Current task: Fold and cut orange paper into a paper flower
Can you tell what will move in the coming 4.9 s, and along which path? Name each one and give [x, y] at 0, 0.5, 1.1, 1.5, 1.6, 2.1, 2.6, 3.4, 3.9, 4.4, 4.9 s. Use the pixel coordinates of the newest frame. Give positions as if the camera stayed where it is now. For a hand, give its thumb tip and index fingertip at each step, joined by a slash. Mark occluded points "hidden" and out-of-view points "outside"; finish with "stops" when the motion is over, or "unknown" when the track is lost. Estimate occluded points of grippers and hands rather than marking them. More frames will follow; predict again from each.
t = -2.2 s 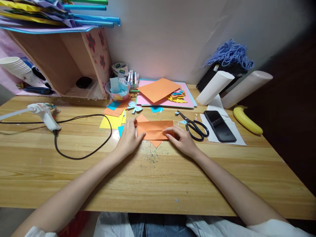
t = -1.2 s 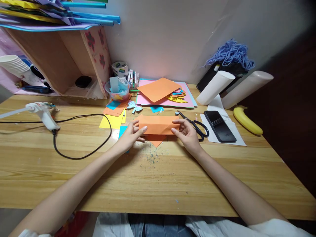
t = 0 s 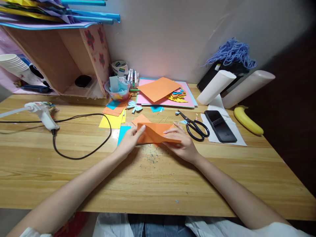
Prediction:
creased orange paper square: [157, 133] [156, 136] [158, 132] [157, 132] [157, 132] [156, 138] [153, 142] [153, 140] [159, 136] [160, 131] [154, 130]
left hand: [146, 127]/[149, 130] [149, 135]/[149, 128] [152, 136]/[156, 134] [151, 135]/[152, 134] [150, 134]/[151, 132] [152, 134]/[153, 134] [149, 130]/[153, 135] [147, 128]/[146, 135] [152, 142]/[150, 142] [151, 138]/[151, 141] [151, 140]/[151, 143]
right hand: [165, 143]/[162, 142] [173, 154]/[164, 145] [167, 134]/[166, 131] [166, 139]/[161, 133] [165, 140]/[161, 133] [166, 146]/[154, 144] [159, 149]/[150, 145] [160, 146]/[153, 145] [172, 136]/[161, 135] [176, 128]/[170, 121] [164, 140]/[165, 132]

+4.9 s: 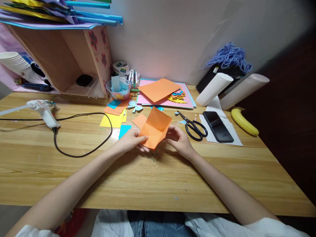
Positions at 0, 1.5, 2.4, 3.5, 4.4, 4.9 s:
creased orange paper square: [155, 129] [153, 134] [155, 132] [151, 123] [154, 131] [156, 133]
left hand: [151, 138]/[151, 142] [152, 140]/[155, 143] [152, 137]/[150, 140] [146, 128]/[147, 129] [152, 133]/[153, 135] [152, 135]/[153, 139]
right hand: [164, 139]/[165, 131] [161, 141]/[158, 125] [159, 153]/[156, 144] [165, 136]/[161, 129] [166, 139]/[165, 132] [165, 138]/[165, 132]

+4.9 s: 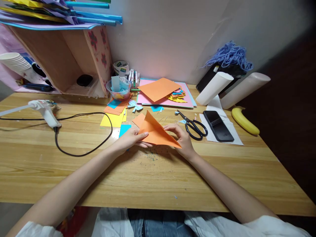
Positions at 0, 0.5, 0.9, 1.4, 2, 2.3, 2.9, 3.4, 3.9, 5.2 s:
creased orange paper square: [156, 132] [157, 139] [157, 143] [154, 148] [156, 140] [158, 134] [156, 136] [157, 136] [158, 137] [156, 129]
left hand: [152, 134]/[152, 138] [153, 139]/[154, 143] [150, 138]/[144, 142] [149, 141]/[147, 143] [151, 137]/[148, 138] [151, 128]/[153, 134] [151, 135]/[152, 134] [151, 135]/[154, 133] [159, 144]/[161, 140] [152, 134]/[159, 135]
right hand: [164, 137]/[165, 131] [165, 139]/[165, 137] [162, 143]/[164, 141] [159, 152]/[155, 134] [160, 153]/[170, 122] [159, 145]/[166, 124] [159, 152]/[160, 145] [160, 145]/[160, 143] [157, 145]/[159, 143] [165, 137]/[162, 130]

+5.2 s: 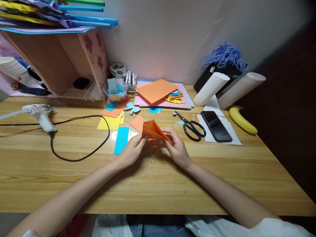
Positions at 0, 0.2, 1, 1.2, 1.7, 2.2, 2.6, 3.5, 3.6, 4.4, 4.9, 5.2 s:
creased orange paper square: [154, 131] [153, 129] [147, 140] [147, 140] [152, 137] [148, 136] [149, 132] stops
left hand: [149, 136]/[157, 137] [150, 136]/[157, 138] [150, 134]/[149, 139] [142, 128]/[145, 140] [149, 135]/[145, 142] [140, 126]/[142, 130] [149, 131]/[149, 133] [148, 131]/[147, 130] [148, 132]/[146, 131] [153, 141]/[149, 132] stops
right hand: [163, 139]/[160, 132] [163, 138]/[164, 136] [155, 146]/[156, 139] [155, 144]/[158, 150] [155, 136]/[158, 137] [156, 138]/[153, 141] [155, 136]/[154, 142] [156, 142]/[154, 140] [155, 144]/[154, 142] [155, 145]/[153, 145] [155, 141]/[154, 144] [154, 140]/[158, 136]

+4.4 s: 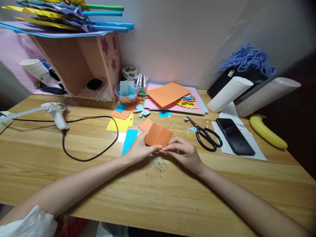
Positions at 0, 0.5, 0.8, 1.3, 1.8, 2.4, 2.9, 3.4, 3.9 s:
left hand: [163, 147]/[159, 137] [165, 151]/[161, 137] [164, 148]/[160, 138] [165, 150]/[162, 141] [160, 152]/[161, 145] [161, 152]/[159, 148] [161, 152]/[161, 145] stops
right hand: [166, 152]/[163, 151] [166, 148]/[165, 150] [165, 146]/[168, 142] [165, 151]/[166, 150] [165, 153]/[166, 152] [165, 153]/[167, 154] [167, 152]/[165, 153] [165, 154]/[164, 152] [166, 153]/[166, 155]

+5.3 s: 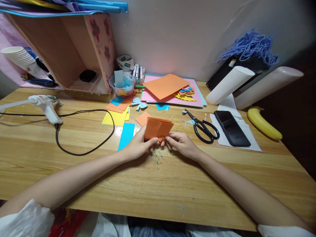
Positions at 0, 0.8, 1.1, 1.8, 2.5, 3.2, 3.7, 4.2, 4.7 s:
creased orange paper square: [158, 128] [158, 128] [158, 130] [163, 126] [165, 132] [165, 133] [165, 132] [168, 129] [161, 137]
left hand: [160, 139]/[157, 133] [154, 138]/[159, 135] [160, 142]/[161, 135] [152, 130]/[145, 119] [151, 133]/[151, 119] [155, 137]/[152, 122] [154, 140]/[153, 124] [153, 139]/[151, 121] [148, 124]/[150, 125]
right hand: [165, 138]/[163, 146] [169, 138]/[167, 127] [174, 135]/[167, 136] [171, 133]/[172, 127] [170, 132]/[177, 113] [169, 138]/[174, 123] [171, 137]/[172, 123] [183, 124]/[178, 127] [173, 132]/[172, 135]

